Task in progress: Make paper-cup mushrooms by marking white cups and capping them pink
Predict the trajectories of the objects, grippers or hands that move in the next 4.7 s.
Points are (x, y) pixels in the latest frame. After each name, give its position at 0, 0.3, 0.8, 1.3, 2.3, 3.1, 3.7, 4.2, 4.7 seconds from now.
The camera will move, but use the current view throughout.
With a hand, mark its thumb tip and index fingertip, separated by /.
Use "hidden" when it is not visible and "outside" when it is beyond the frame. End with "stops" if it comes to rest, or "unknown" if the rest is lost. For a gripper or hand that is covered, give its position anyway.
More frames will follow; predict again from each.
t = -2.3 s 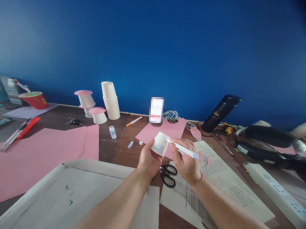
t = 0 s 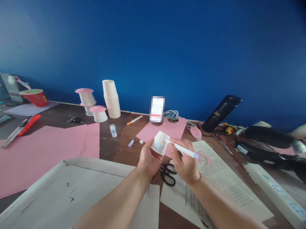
white paper cup: (160, 143) (160, 143) (160, 143) (160, 144) (162, 143) (162, 143) (161, 143) (166, 145) (165, 144)
white marker with blue end: (183, 149) (182, 149) (181, 150) (181, 149) (182, 148) (182, 148) (182, 148) (181, 139) (182, 140)
left hand: (154, 138)/(156, 137) (154, 138)/(155, 138) (155, 138)/(156, 138) (154, 138)/(155, 137) (163, 143)/(161, 139) (162, 142)/(160, 138) (161, 141)/(160, 137) (164, 142)/(164, 139) (170, 144)/(171, 138)
right hand: (172, 146)/(170, 141) (171, 146)/(169, 141) (170, 147)/(168, 142) (170, 147)/(169, 142) (171, 145)/(169, 141) (171, 145)/(170, 142) (171, 146)/(170, 142) (179, 135)/(174, 132) (174, 137)/(172, 135)

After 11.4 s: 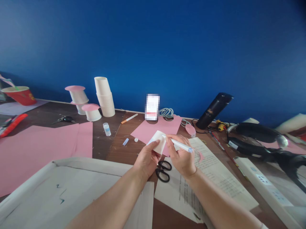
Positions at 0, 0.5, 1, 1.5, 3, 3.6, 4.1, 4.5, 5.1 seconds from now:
white marker with blue end: (178, 144) (179, 144) (179, 144) (179, 144) (180, 145) (179, 146) (179, 146) (178, 146) (185, 137)
right hand: (168, 140)/(167, 137) (168, 140)/(167, 137) (169, 140)/(167, 137) (169, 140)/(167, 138) (169, 141)/(167, 138) (168, 142)/(166, 140) (167, 143)/(165, 140) (167, 143)/(165, 141) (179, 132)/(177, 126)

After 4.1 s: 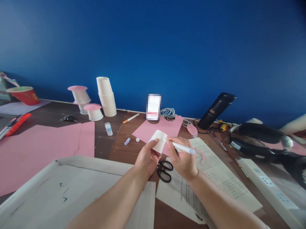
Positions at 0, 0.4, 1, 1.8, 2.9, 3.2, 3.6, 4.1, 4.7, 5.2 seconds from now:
white marker with blue end: (180, 146) (180, 147) (186, 137) (184, 137) (176, 147) (176, 148) (177, 148) (177, 147) (183, 146) (181, 146)
left hand: (158, 140)/(156, 138) (158, 140)/(156, 138) (160, 139)/(160, 137) (162, 140)/(161, 136) (164, 141)/(163, 136) (163, 141)/(163, 137) (161, 140)/(160, 136) (161, 140)/(159, 138) (163, 141)/(160, 137) (164, 141)/(161, 137)
right hand: (169, 143)/(167, 140) (169, 143)/(167, 141) (181, 132)/(179, 126) (180, 133)/(178, 125) (166, 144)/(165, 140) (166, 144)/(164, 140) (167, 144)/(165, 140) (167, 143)/(166, 140) (172, 141)/(171, 137) (171, 141)/(170, 137)

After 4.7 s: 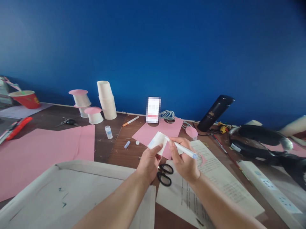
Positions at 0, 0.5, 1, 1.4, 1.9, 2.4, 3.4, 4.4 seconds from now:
left hand: (162, 144)/(159, 140) (164, 144)/(161, 140) (163, 144)/(161, 141) (163, 144)/(161, 141) (162, 144)/(160, 140) (166, 147)/(166, 144) (165, 146)/(164, 143) (162, 144)/(160, 140)

